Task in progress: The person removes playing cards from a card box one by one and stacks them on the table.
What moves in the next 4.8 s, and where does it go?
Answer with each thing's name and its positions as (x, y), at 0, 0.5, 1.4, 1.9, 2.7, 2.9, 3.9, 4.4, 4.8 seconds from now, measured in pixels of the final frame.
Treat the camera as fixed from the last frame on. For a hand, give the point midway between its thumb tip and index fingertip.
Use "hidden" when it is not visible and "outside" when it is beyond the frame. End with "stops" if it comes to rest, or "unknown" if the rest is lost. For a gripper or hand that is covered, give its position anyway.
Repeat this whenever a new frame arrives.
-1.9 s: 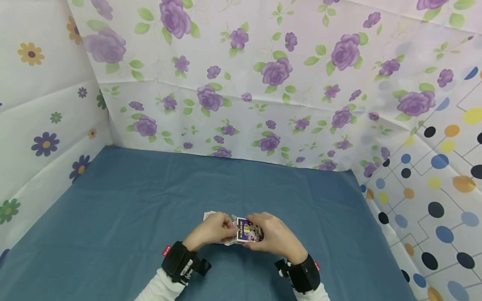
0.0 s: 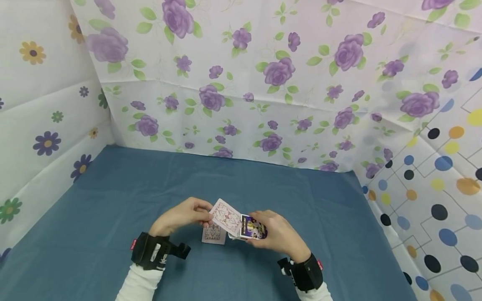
red-backed playing card: (225, 217) (213, 216) (215, 229) (211, 221) stops
red-backed playing card: hidden hidden hidden hidden hidden hidden (242, 219) (226, 211) (217, 215)
left hand: (213, 213) (205, 204) (206, 216) (221, 215) (235, 231) (235, 232) (219, 216) (207, 204) (202, 206)

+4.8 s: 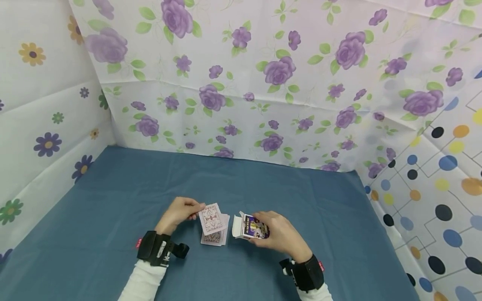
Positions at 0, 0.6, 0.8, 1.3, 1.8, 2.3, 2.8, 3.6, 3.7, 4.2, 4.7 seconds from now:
red-backed playing card: (211, 218) (215, 229) (216, 236) stops
left hand: (202, 206) (204, 210) (204, 211) (204, 211) (203, 210) (207, 206) (236, 224) (235, 230) (235, 230) (230, 226) (222, 219)

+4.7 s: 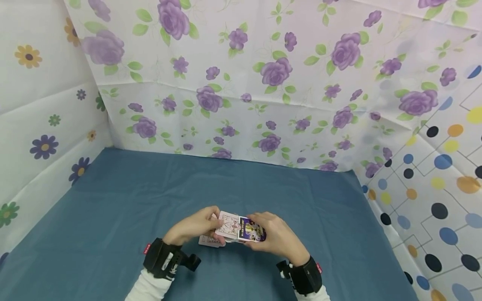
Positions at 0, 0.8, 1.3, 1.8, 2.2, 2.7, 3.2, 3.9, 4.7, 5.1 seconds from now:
red-backed playing card: (228, 225) (228, 219) (226, 215) (220, 213) (215, 215) (214, 226) (213, 230) (213, 230) (213, 243) (213, 243)
left hand: (220, 220) (217, 214) (214, 206) (210, 199) (208, 202) (206, 214) (205, 218) (204, 218) (235, 223) (235, 230)

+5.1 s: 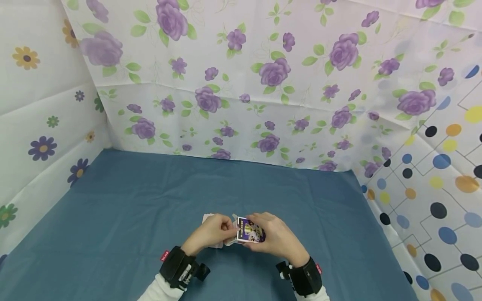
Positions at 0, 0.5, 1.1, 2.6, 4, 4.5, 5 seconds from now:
red-backed playing card: hidden (234, 228) (228, 225) (212, 222) (211, 242) stops
left hand: (234, 231) (232, 231) (225, 222) (204, 209) (205, 212) (235, 222) (234, 228)

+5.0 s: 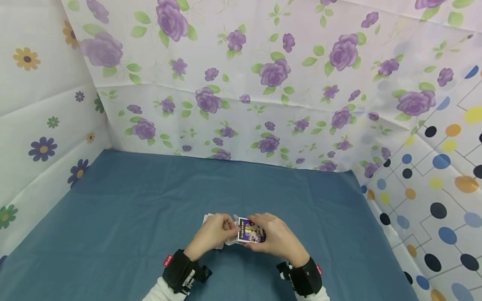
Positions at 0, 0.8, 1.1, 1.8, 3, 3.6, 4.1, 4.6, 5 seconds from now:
red-backed playing card: hidden (236, 227) (234, 227) (230, 220) (209, 230) (211, 230) (211, 230) (208, 225) (208, 225)
left hand: (235, 229) (235, 228) (230, 225) (216, 217) (205, 210) (204, 213) (204, 213) (221, 209) (236, 226)

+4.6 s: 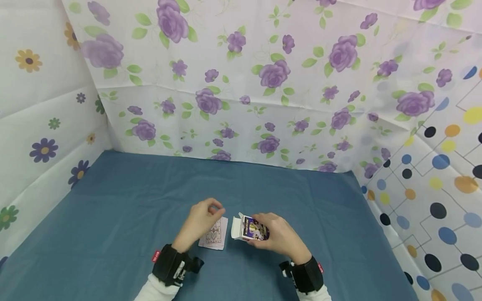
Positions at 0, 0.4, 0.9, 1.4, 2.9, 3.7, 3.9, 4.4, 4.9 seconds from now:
red-backed playing card: hidden hidden (237, 228) (235, 226) (221, 214) (213, 227) stops
left hand: (221, 209) (236, 226) (236, 232) (231, 223) (211, 202) (205, 216) (202, 219) (202, 221) (204, 224)

